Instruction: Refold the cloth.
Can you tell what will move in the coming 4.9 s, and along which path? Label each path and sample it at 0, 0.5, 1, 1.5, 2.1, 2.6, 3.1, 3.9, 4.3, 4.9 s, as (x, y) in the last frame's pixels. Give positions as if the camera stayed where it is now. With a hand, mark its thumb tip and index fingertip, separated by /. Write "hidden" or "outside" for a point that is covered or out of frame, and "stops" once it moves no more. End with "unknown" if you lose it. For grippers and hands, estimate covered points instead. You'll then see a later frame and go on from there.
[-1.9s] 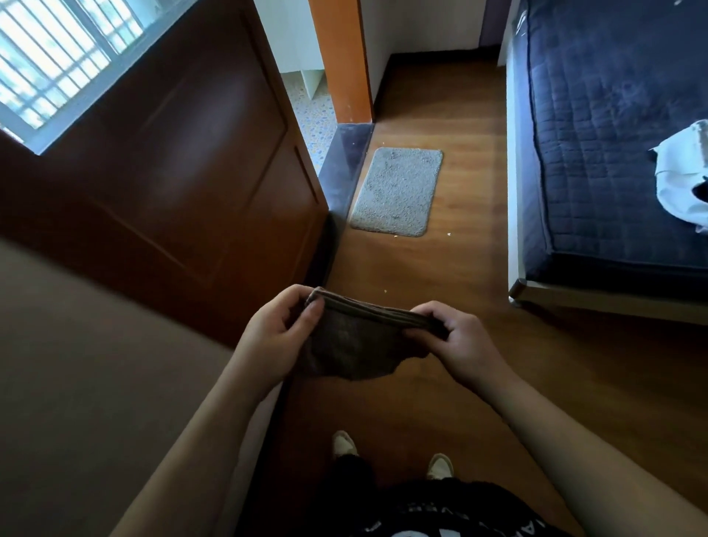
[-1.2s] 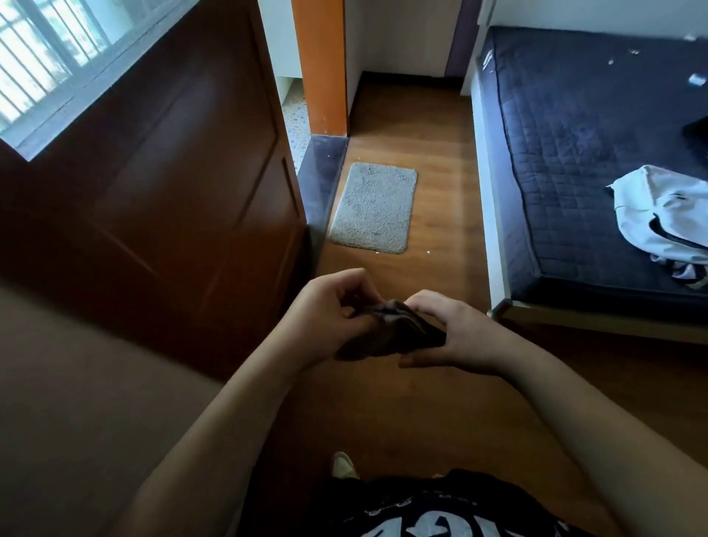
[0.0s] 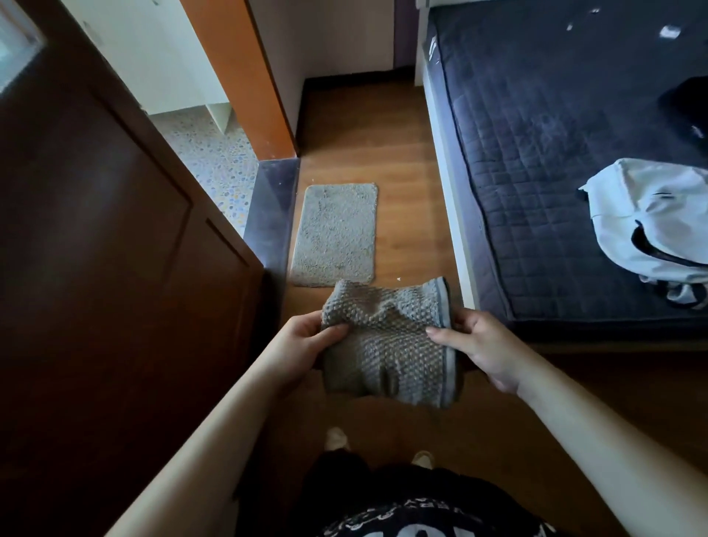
gray textured cloth: (391, 341) (324, 234) (358, 134) (387, 79) (348, 22) outside outside outside outside outside
left hand: (344, 326)/(353, 323) (284, 234)/(286, 233) (316, 120)/(323, 122) (358, 82)/(358, 65) (339, 23)/(343, 7) outside outside outside outside outside
right hand: (426, 328)/(416, 321) (370, 227)/(349, 228) (404, 118)/(389, 125) (412, 71)/(411, 76) (359, 33)/(362, 28) outside outside outside outside outside

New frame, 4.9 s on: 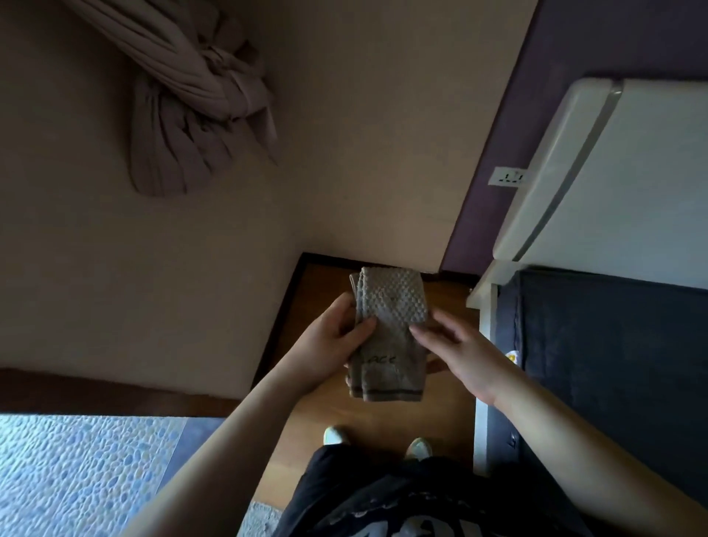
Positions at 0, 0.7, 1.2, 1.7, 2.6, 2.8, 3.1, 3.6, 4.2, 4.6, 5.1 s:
gray textured cloth: (389, 332) (303, 231) (321, 203) (330, 185) (349, 207) (355, 202) (372, 190) (404, 172) (398, 194) (356, 209) (281, 221)
left hand: (376, 317)/(374, 307) (284, 230)/(291, 217) (289, 196)/(305, 192) (330, 204)/(318, 176) (349, 222)/(337, 190) (357, 216)/(346, 194) (372, 203)/(365, 176) (373, 160)/(378, 161) (400, 190)/(386, 177) (363, 216)/(342, 202) (272, 221)/(264, 221)
right hand: (413, 326)/(402, 312) (315, 218)/(307, 216) (342, 182)/(318, 181) (341, 202)/(332, 163) (358, 221)/(347, 192) (366, 215)/(354, 187) (388, 203)/(377, 184) (405, 173)/(391, 179) (409, 213)/(397, 225) (364, 208)/(337, 196) (284, 234)/(278, 227)

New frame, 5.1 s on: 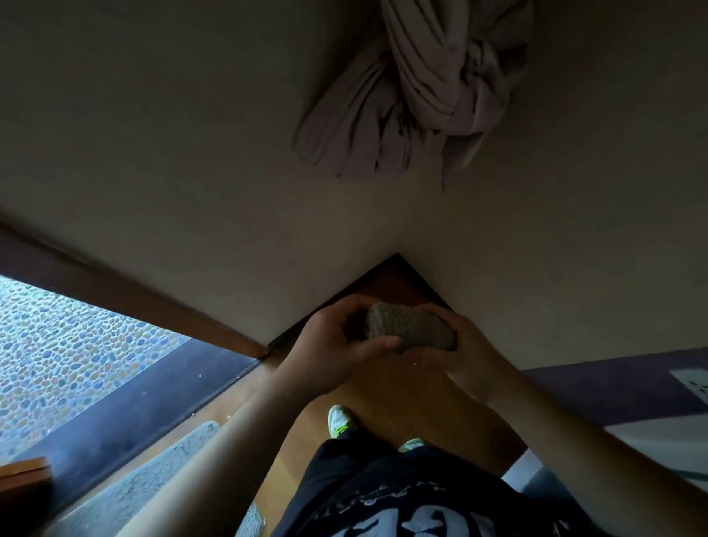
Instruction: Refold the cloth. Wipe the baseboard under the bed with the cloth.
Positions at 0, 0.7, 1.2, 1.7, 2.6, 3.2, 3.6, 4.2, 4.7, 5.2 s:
gray textured cloth: (408, 328) (408, 282) (378, 305) (372, 296) (395, 268) (366, 288) (379, 279) (348, 300) (359, 292) (346, 300)
left hand: (400, 338)/(389, 309) (404, 288)/(391, 272) (371, 314)/(369, 294) (359, 304)/(355, 286) (355, 344)/(343, 325) (353, 337)/(338, 328) (347, 337)/(331, 331) (341, 362)/(321, 343) (342, 364)/(324, 341) (327, 366)/(311, 351)
right hand: (402, 349)/(399, 317) (405, 302)/(402, 278) (373, 316)/(375, 299) (370, 302)/(371, 291) (393, 271)/(396, 269) (365, 293)/(367, 284) (377, 283)/(386, 274) (346, 306)/(350, 296) (357, 298)/(360, 287) (342, 306)/(350, 297)

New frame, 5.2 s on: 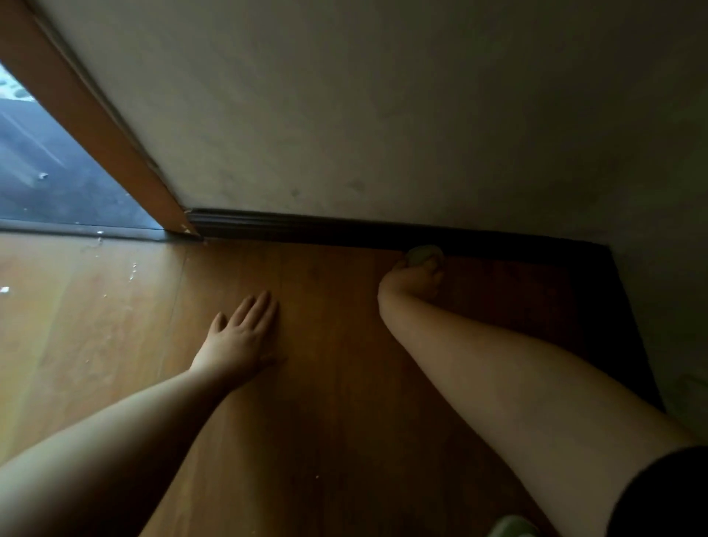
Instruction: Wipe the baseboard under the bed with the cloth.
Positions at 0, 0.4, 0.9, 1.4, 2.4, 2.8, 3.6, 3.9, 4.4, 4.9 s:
gray textured cloth: (424, 256) (317, 251) (331, 257) (243, 245) (434, 294) (550, 277) (544, 257) (431, 242) (541, 256) (433, 242)
left hand: (282, 354)/(275, 297) (238, 358)/(207, 303) (239, 356)/(206, 299) (219, 373)/(177, 312) (317, 325)/(301, 272) (375, 340)/(382, 286) (374, 351)/(388, 288) (373, 348)/(387, 286) (373, 335)/(375, 283) (347, 325)/(335, 277)
right hand: (406, 261)/(434, 257) (303, 261)/(327, 247) (324, 274)/(343, 249) (235, 257)/(258, 231) (426, 312)/(435, 281) (536, 285)/(555, 267) (550, 263)/(557, 257) (420, 249)/(433, 232) (526, 261)/(548, 251) (420, 247)/(445, 238)

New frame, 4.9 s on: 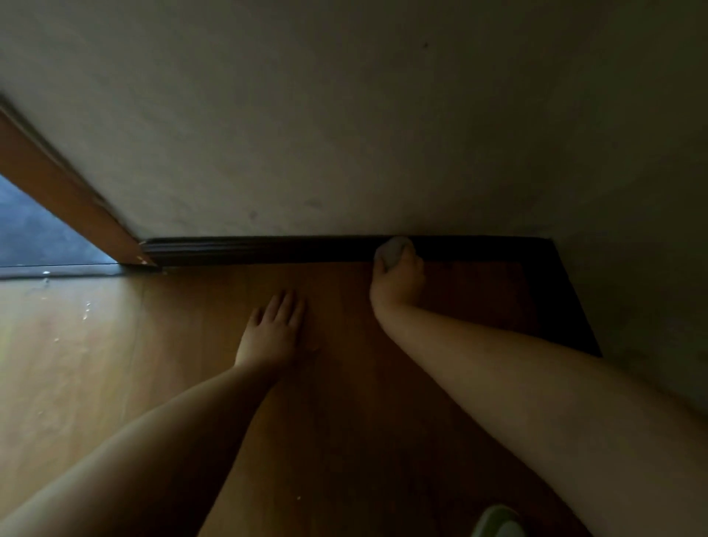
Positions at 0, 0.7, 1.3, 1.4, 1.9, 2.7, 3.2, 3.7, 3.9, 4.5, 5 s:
gray textured cloth: (394, 250) (339, 258) (256, 256) (240, 257) (174, 257) (326, 263) (502, 258) (551, 241) (544, 238) (436, 249) (423, 241)
left hand: (319, 340)/(302, 294) (242, 344)/(217, 295) (202, 373)/(164, 319) (200, 379)/(162, 325) (169, 388)/(133, 341) (270, 341)/(271, 292) (351, 349)/(364, 301) (341, 358)/(360, 299) (340, 358)/(359, 301) (341, 357)/(360, 301) (297, 366)/(296, 301)
right hand: (382, 256)/(405, 245) (328, 268)/(351, 248) (241, 265)/(270, 251) (222, 266)/(252, 252) (160, 266)/(193, 254) (317, 278)/(333, 252) (489, 265)/(515, 246) (553, 246)/(562, 241) (555, 242)/(561, 237) (428, 260)/(435, 243) (407, 252)/(430, 239)

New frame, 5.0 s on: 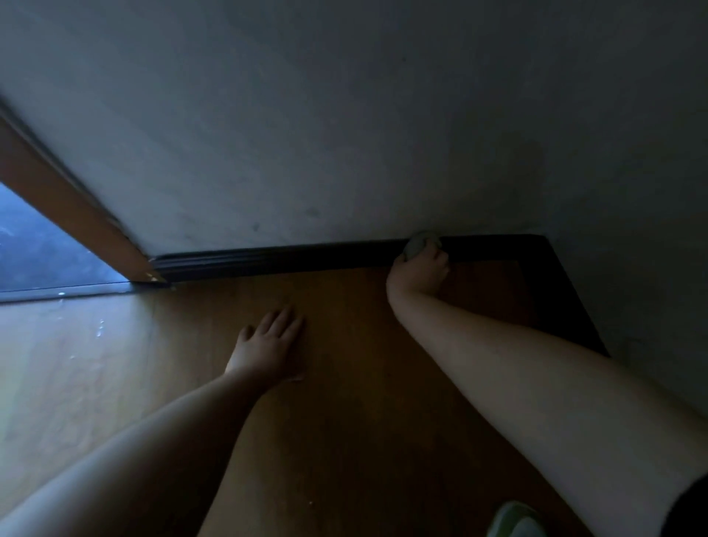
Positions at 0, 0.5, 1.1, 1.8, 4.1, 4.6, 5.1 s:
gray textured cloth: (420, 244) (318, 262) (325, 252) (220, 258) hidden hidden (612, 379)
left hand: (305, 372)/(301, 309) (270, 371)/(255, 310) (233, 375)/(223, 316) (198, 392)/(162, 346) unknown
right hand: (406, 255)/(427, 242) (313, 274)/(325, 248) (307, 268)/(333, 248) (196, 271)/(228, 254) unknown

